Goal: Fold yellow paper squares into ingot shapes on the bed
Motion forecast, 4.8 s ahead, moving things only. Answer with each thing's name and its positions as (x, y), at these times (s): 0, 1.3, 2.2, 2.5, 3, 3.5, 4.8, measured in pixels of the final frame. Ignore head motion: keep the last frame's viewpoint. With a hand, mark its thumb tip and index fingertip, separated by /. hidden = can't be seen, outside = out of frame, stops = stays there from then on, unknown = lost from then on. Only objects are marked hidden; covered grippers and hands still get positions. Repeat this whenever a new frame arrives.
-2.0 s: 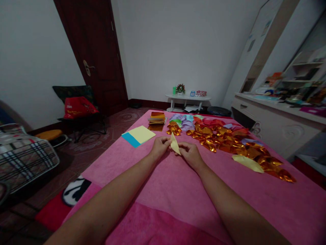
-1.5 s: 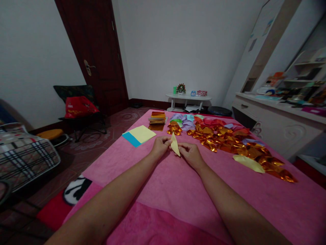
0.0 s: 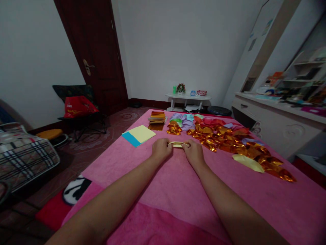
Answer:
folded yellow paper ingot: (177, 144) (176, 146) (178, 144) (178, 143) (178, 143) (177, 143) (237, 173)
left hand: (171, 145)/(170, 147) (171, 142)/(170, 147) (172, 139)/(171, 147) stops
right hand: (184, 144)/(184, 146) (181, 145)/(182, 149) (185, 142)/(185, 147) (185, 141)/(185, 146) (186, 141)/(185, 145) (185, 141)/(185, 147) (251, 174)/(252, 184)

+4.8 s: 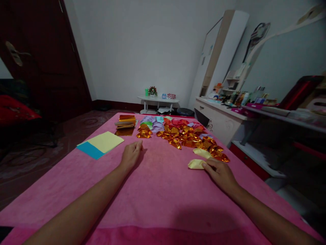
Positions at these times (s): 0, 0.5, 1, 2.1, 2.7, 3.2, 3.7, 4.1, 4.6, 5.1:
folded yellow paper ingot: (197, 164) (195, 155) (193, 149) stops
stack of yellow and blue paper squares: (101, 145) (101, 145) (101, 145) (101, 145) (103, 148) (117, 147) (136, 146) stops
left hand: (141, 142)/(142, 152) (142, 143)/(142, 152) (140, 142)/(141, 149) (114, 146)/(112, 146) (107, 140)/(102, 135) unknown
right hand: (204, 163)/(205, 171) (202, 154)/(199, 153) (177, 150)/(176, 146) (136, 158)/(133, 160) (136, 157)/(133, 159) (137, 153)/(133, 155) (135, 153)/(133, 144) (133, 161)/(131, 145) (134, 149)/(132, 146) (131, 149)/(132, 156)

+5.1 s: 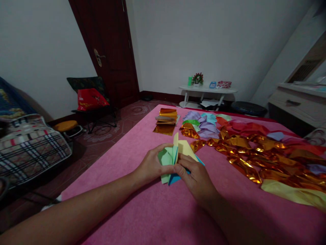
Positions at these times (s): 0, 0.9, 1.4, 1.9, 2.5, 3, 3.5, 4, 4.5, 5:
stack of yellow and blue paper squares: (178, 160) (178, 160) (168, 151) (146, 138) stops
yellow paper square: hidden hidden (187, 143) (184, 155) (168, 150) (170, 153) (177, 164) (179, 163) (177, 161) (177, 161)
left hand: (179, 169)/(175, 147) (179, 173)/(174, 146) (160, 152)/(161, 140) (150, 131)/(153, 127) (170, 151)/(168, 146) (176, 169)/(177, 163) (183, 180)/(169, 173) (184, 183)/(172, 174) (179, 172)/(177, 173) (178, 166)/(176, 177)
right hand: (173, 165)/(173, 172) (178, 162)/(176, 171) (191, 159)/(187, 159) (204, 154)/(199, 145) (188, 156)/(189, 152) (182, 162)/(179, 161) (180, 168)/(173, 170) (180, 165)/(177, 173) stops

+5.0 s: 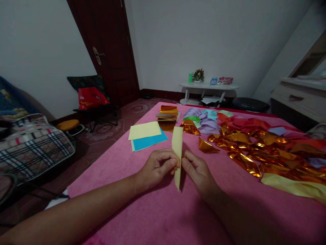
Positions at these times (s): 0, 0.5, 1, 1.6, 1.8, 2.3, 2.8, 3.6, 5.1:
yellow paper square: (178, 156) (184, 143) (189, 152) (192, 153) (193, 156) (186, 148) (181, 157) (178, 159) (210, 207)
yellow paper square: hidden hidden hidden hidden (184, 149) (151, 131) (148, 133) (144, 134) (144, 134)
gold foil ingot: (207, 146) (207, 146) (207, 146) (207, 146) (207, 146) (207, 146) (207, 146) (207, 146) (196, 136)
left hand: (179, 161)/(177, 171) (175, 162)/(172, 166) (167, 154)/(170, 155) (168, 159)/(170, 158) (173, 165)/(174, 157) (151, 131)/(149, 126) (150, 131)/(142, 115) (171, 159)/(174, 151) (191, 140)/(191, 141)
right hand: (181, 160)/(178, 168) (181, 159)/(179, 164) (206, 143)/(193, 147) (204, 143)/(193, 144) (196, 148)/(191, 144) (196, 149)/(193, 141) (192, 148)/(190, 153) (199, 166)/(189, 149) (227, 218)/(214, 216)

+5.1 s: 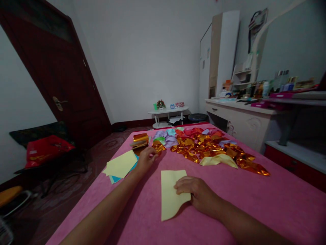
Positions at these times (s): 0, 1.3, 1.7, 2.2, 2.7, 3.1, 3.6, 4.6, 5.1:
yellow paper square: (173, 193) (173, 192) (175, 178) (171, 176) (168, 173) (169, 176) (167, 173) stops
gold foil ingot: (159, 150) (166, 146) stops
left hand: (157, 155)/(158, 155) (163, 149)/(167, 146) (154, 166)/(160, 159) (162, 176)/(167, 173) (164, 183)/(165, 187) (164, 181)/(163, 179) (161, 172)/(161, 179) (156, 169)/(157, 180) (158, 171)/(159, 176)
right hand: (183, 194)/(175, 196) (182, 196)/(175, 195) (178, 181)/(172, 174) (176, 180)/(170, 175) (175, 178)/(171, 182) (177, 176)/(179, 177) (174, 168)/(177, 173) (176, 165)/(180, 171) (177, 166)/(182, 172)

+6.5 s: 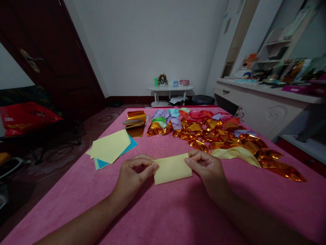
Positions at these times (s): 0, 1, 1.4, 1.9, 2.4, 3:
left hand: (157, 165)/(156, 170) (156, 164)/(155, 168) (155, 164)/(152, 168) (156, 163)/(156, 158) (156, 166)/(160, 164) (176, 163)/(166, 161)
right hand: (186, 159)/(191, 167) (187, 158)/(191, 164) (186, 159)/(191, 166) (180, 158)/(186, 157) (182, 160)/(183, 162) (182, 160)/(183, 162)

